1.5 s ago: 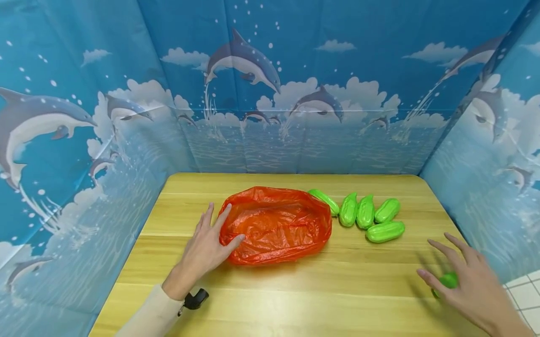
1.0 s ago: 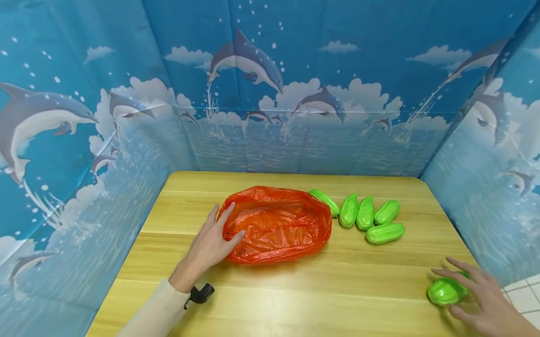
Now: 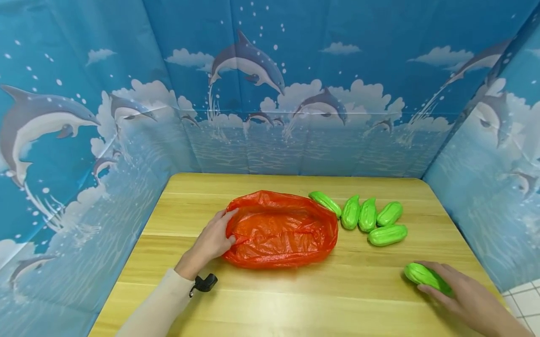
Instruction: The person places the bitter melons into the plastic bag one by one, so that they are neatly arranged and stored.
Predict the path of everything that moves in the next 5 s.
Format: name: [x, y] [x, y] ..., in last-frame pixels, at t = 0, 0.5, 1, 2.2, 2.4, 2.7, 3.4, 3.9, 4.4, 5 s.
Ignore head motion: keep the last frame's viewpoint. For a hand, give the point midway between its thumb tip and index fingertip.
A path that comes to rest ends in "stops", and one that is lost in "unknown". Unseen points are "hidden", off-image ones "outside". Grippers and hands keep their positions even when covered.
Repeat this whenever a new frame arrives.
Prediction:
green bitter melon: [426, 279] [413, 265] [385, 248] [323, 220] [310, 219] [292, 223] [278, 220] [266, 230] [257, 235] [258, 234]
left hand: [244, 223] [243, 223] [243, 223] [248, 224] [249, 225] [250, 227] [255, 229] [252, 226] stops
right hand: [428, 275] [411, 263] [386, 242] [322, 209] [309, 207] [291, 211] [280, 208] [271, 217] [264, 222] [267, 225]

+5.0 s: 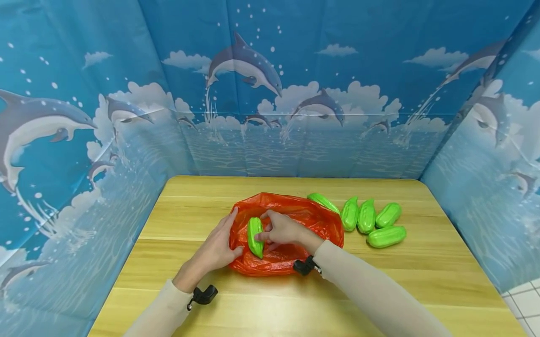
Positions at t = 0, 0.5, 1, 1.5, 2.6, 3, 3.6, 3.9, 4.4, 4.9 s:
green bitter melon: [324, 203] [324, 203] [324, 203] [324, 203] [323, 204] [323, 204] [323, 203] [324, 202] [328, 198] [333, 195]
red plastic bag: [285, 235] [282, 233] [281, 234] [277, 232] stops
left hand: [248, 227] [245, 227] [243, 226] [237, 224] stops
right hand: [265, 227] [274, 220] [296, 204] [333, 195] [336, 207] [337, 207] [339, 206] [339, 205] [342, 199] [347, 195]

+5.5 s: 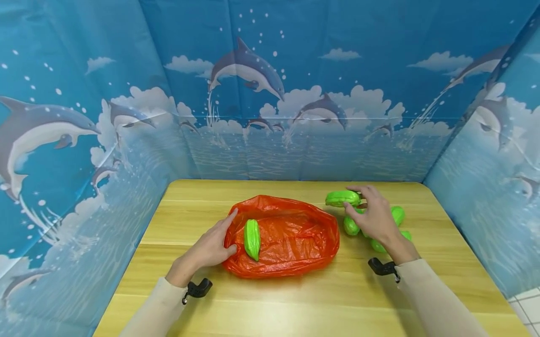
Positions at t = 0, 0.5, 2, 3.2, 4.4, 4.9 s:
green bitter melon: [343, 198] [340, 194] [305, 201] [281, 219] [270, 237] [267, 239]
right hand: [354, 196] [353, 190] [319, 192] [290, 202] [275, 220] [272, 222]

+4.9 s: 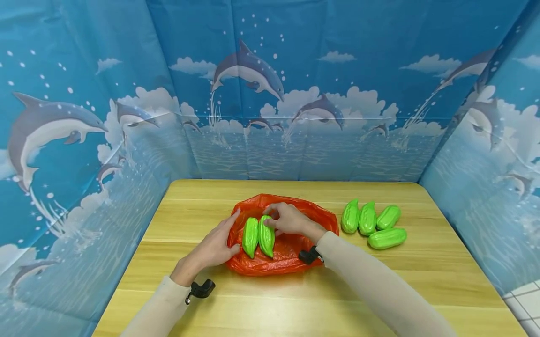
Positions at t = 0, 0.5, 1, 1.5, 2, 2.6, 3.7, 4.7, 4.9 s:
right hand: [272, 219] [274, 220] [274, 225] [278, 224] [288, 216] [318, 200] [350, 217] [350, 225] [350, 225]

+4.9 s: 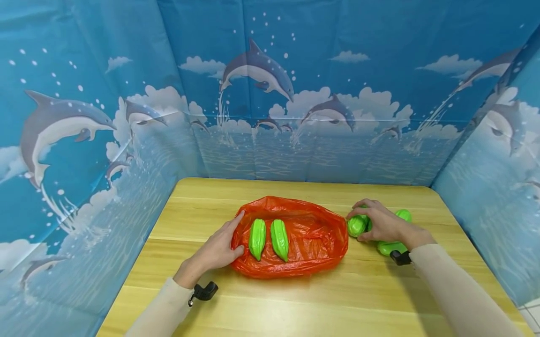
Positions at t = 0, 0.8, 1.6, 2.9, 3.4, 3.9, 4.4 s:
green bitter melon: [358, 225] [360, 223] [365, 220] [368, 208] [362, 203] [354, 202] [340, 204]
right hand: [359, 230] [360, 227] [363, 222] [366, 204] [362, 201] [353, 199] [342, 200]

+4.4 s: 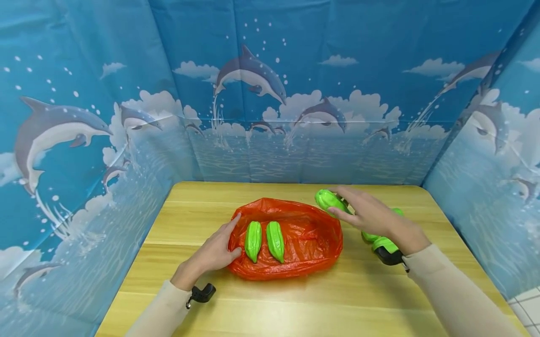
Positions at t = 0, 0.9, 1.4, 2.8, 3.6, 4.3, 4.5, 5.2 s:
green bitter melon: [332, 203] [312, 209] [306, 214] [297, 224] [295, 225] [292, 230] [292, 230] [293, 235]
right hand: [335, 200] [316, 205] [310, 209] [299, 214] [296, 213] [293, 216] [293, 217] [295, 221]

